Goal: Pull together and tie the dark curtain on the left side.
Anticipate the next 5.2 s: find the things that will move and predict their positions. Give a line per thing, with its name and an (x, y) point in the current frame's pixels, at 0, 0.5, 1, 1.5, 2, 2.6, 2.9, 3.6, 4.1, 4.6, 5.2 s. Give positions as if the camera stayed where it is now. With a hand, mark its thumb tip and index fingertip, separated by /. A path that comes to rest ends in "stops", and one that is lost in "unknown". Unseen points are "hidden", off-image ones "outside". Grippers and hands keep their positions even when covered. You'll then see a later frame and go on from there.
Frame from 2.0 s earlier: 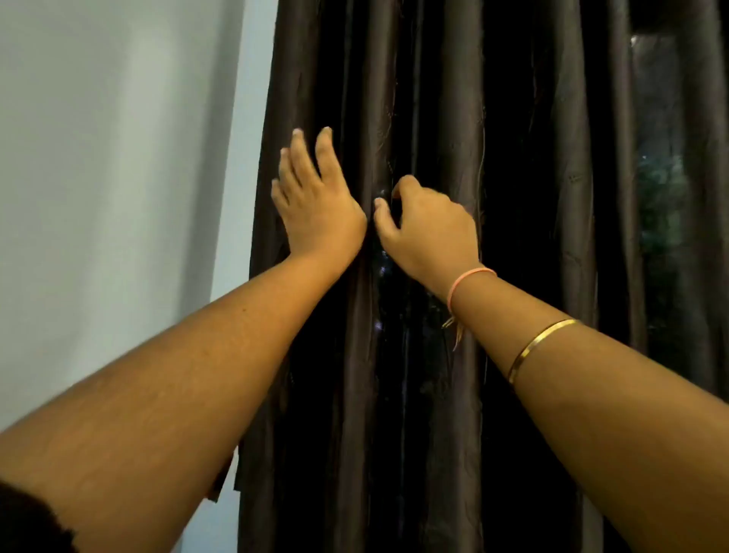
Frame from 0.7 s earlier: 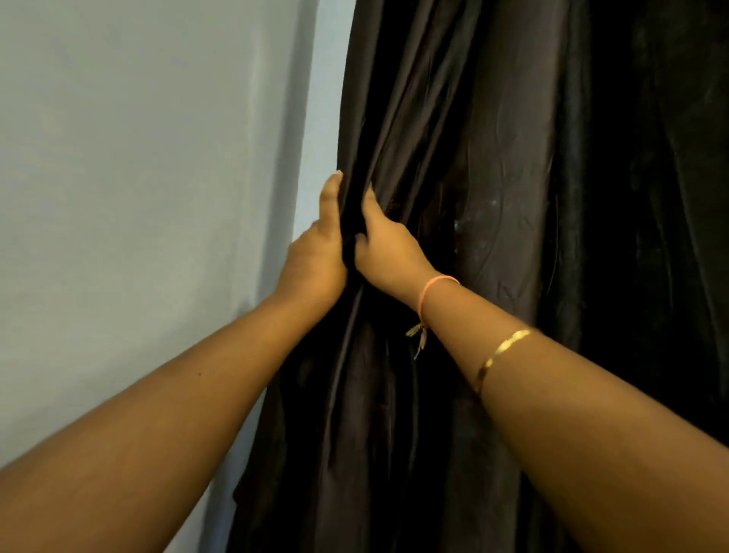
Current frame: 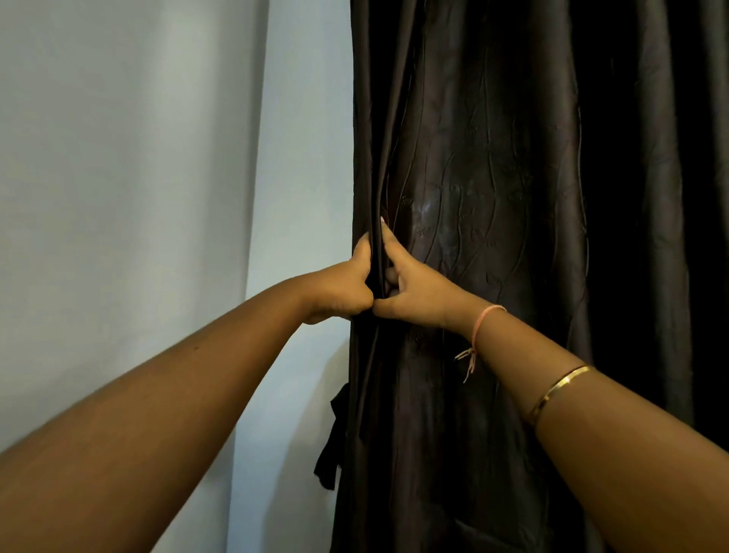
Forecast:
dark brown curtain panel: (478, 274) (487, 240) (487, 140) (427, 121) (448, 119) (538, 123) (663, 107) (522, 149) (510, 174) (505, 175) (452, 154)
left hand: (374, 309)/(379, 224) (396, 234)/(363, 145) (400, 150)/(382, 93) (309, 109)/(305, 75) (365, 128)/(375, 89) (520, 96)/(528, 67) (685, 44)/(681, 19) (473, 164)/(465, 130) (477, 183)/(467, 112) (466, 186)/(491, 104) (416, 148)/(406, 145)
right hand: (369, 309)/(376, 215) (461, 203)/(452, 189) (517, 126)/(536, 80) (336, 100)/(341, 35) (371, 113)/(373, 47) (532, 20)/(531, 32) outside (477, 186)/(474, 144) (468, 239)/(470, 141) (549, 144)/(551, 112) (455, 134)/(456, 145)

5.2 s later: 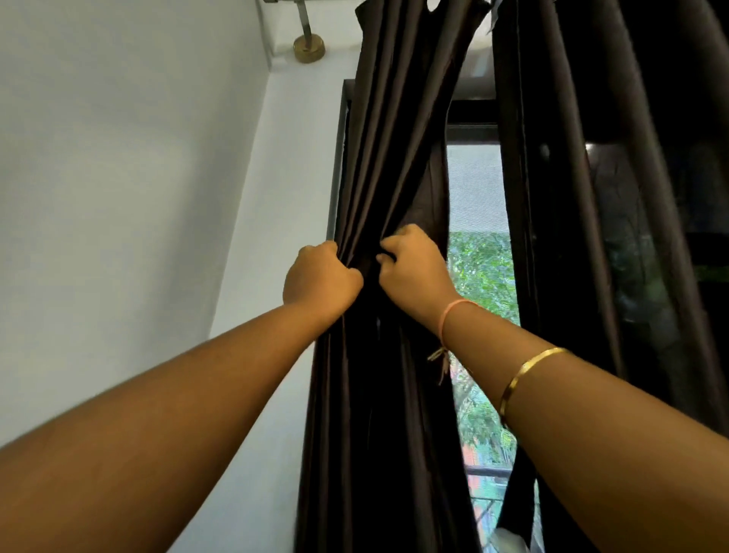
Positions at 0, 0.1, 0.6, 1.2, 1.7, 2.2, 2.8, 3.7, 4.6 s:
dark brown curtain panel: (382, 274) (350, 274) (313, 287) (372, 370) (380, 410) (384, 457) (385, 519) (379, 536) (365, 528)
left hand: (349, 268)/(342, 264) (323, 260)/(320, 260) (300, 256)/(299, 245) (363, 398)/(351, 367) (388, 446)/(374, 443) (386, 503)/(381, 470) outside/(359, 544) outside/(309, 547) outside/(358, 519)
right hand: (382, 258)/(386, 265) (355, 250)/(357, 258) (308, 251)/(310, 259) (369, 377)/(377, 385) (382, 403)/(388, 422) (389, 481)/(380, 472) outside/(373, 551) outside outside/(381, 542)

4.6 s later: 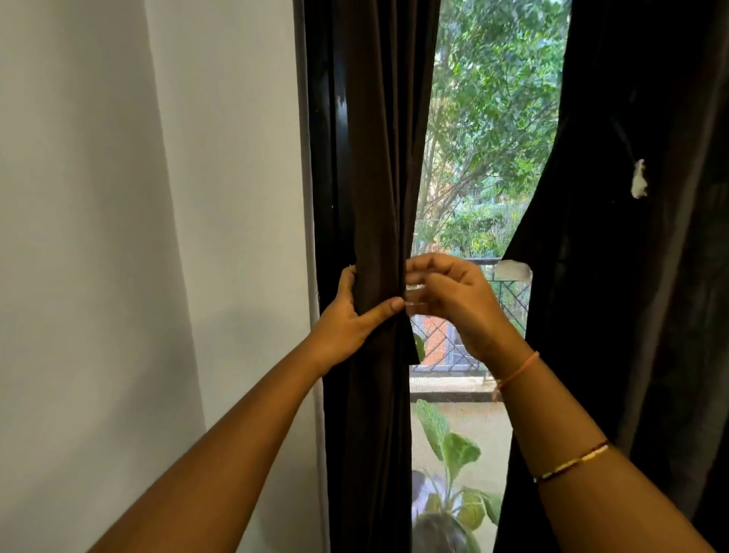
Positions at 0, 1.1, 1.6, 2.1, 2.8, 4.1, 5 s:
dark brown curtain panel: (379, 268) (369, 257) (370, 260) (363, 257) (369, 259) (361, 251) (370, 250)
dark fabric curtain tie: (406, 336) (419, 284) (428, 271) (419, 272) (402, 254) (389, 247) (391, 250)
left hand: (400, 297)/(372, 263) (369, 277)/(370, 291) (382, 275)/(389, 289) (396, 290)/(402, 269) (376, 265)/(379, 252) (373, 264)/(370, 258) (368, 262)/(369, 255)
right hand: (419, 281)/(399, 271) (393, 269)/(389, 278) (388, 268)/(382, 287) (371, 271)/(377, 274) (386, 264)/(388, 263) (383, 241)/(373, 245) (388, 253)/(389, 253)

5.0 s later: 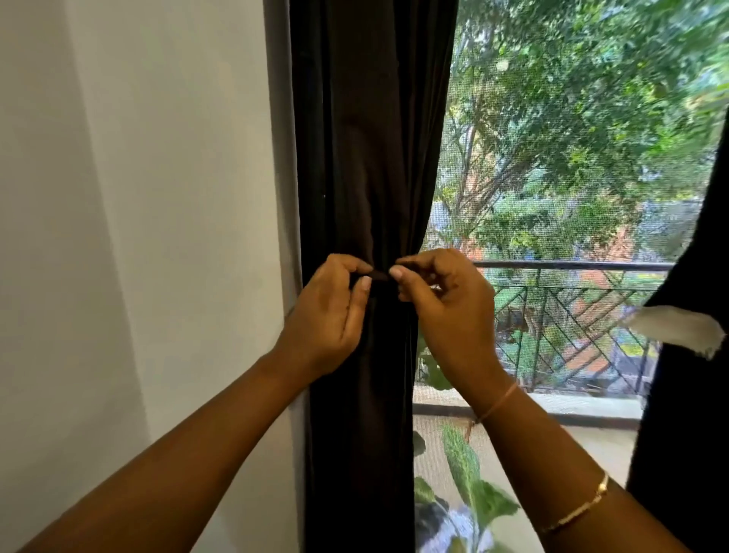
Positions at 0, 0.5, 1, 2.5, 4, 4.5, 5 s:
dark brown curtain panel: (376, 257) (388, 257) (385, 255) outside stops
dark brown curtain panel: (693, 342) (693, 342) (693, 342) outside hidden hidden outside
left hand: (367, 277)/(369, 267) (327, 286)/(326, 284) (339, 298)/(340, 293) outside outside unknown
right hand: (398, 265)/(400, 265) (433, 253)/(447, 269) (427, 256)/(434, 269) outside unknown

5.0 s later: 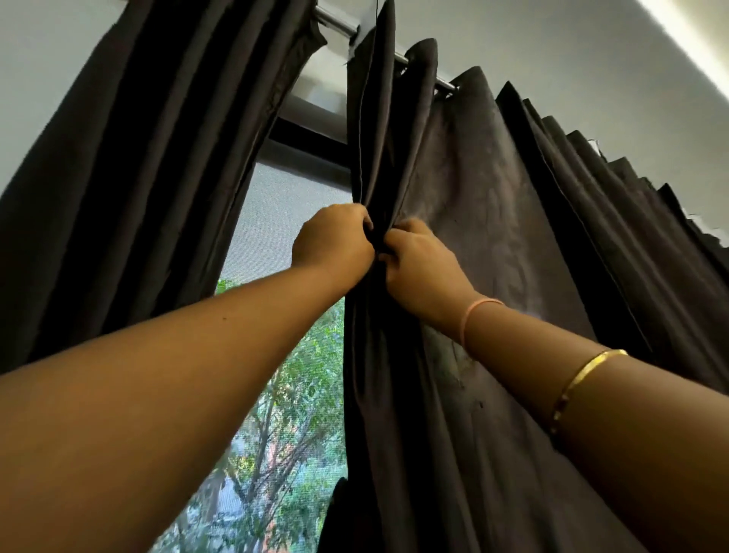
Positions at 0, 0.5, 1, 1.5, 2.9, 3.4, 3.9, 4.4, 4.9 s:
dark brown curtain panel: (450, 308) (396, 302) (463, 324) (456, 323) (483, 296) (468, 301) (483, 316) (474, 321) (479, 326)
left hand: (363, 236)/(370, 221) (311, 218)/(324, 208) (368, 244)/(352, 211) (377, 240)/(371, 235) (413, 248)/(414, 198) (402, 261)/(395, 230) (443, 266)/(421, 201) (438, 244)/(417, 224) (440, 237)/(434, 238)
right hand: (379, 253)/(381, 255) (323, 248)/(319, 246) (374, 273)/(381, 269) (408, 274)/(408, 288) (436, 262)/(454, 264) (416, 278)/(416, 271) (441, 297)/(459, 291) (447, 275)/(458, 234) (453, 238)/(475, 293)

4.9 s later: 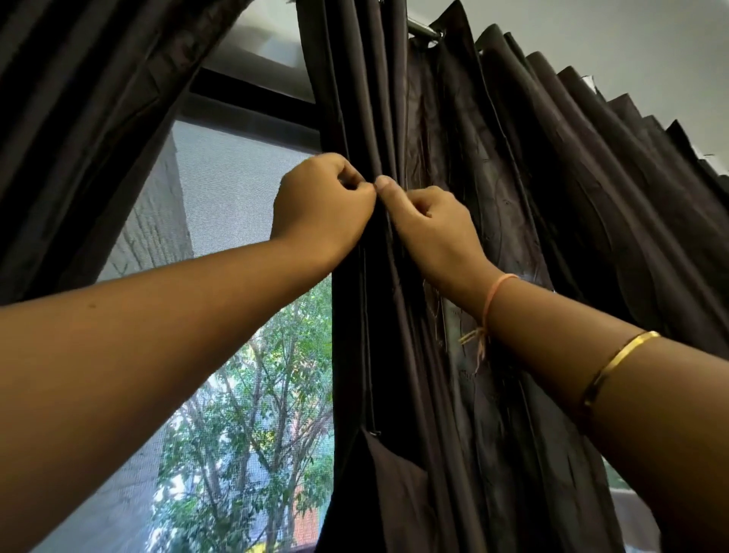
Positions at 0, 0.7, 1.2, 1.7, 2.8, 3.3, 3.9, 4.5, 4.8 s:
dark brown curtain panel: (427, 279) (427, 284) (428, 285) (441, 285) (290, 260) (348, 346) (376, 447) stops
dark fabric curtain tie with white ends: (387, 496) (387, 496) (387, 496) (387, 496) (387, 496) (387, 496) outside outside outside
left hand: (367, 178)/(364, 182) (362, 193)/(359, 175) (387, 185)/(379, 206) (371, 212)/(363, 195) (266, 162)/(244, 161) (351, 294)/(332, 277) (356, 444)/(389, 417) (321, 461)/(329, 441) (343, 481)/(359, 422)
right hand: (379, 178)/(406, 239) (392, 202)/(383, 217) (380, 207)/(393, 188) (500, 226)/(505, 208) (273, 169)/(273, 188) (346, 285)/(343, 278) (368, 409)/(366, 407) (394, 414)/(387, 417) (379, 420)/(387, 423)

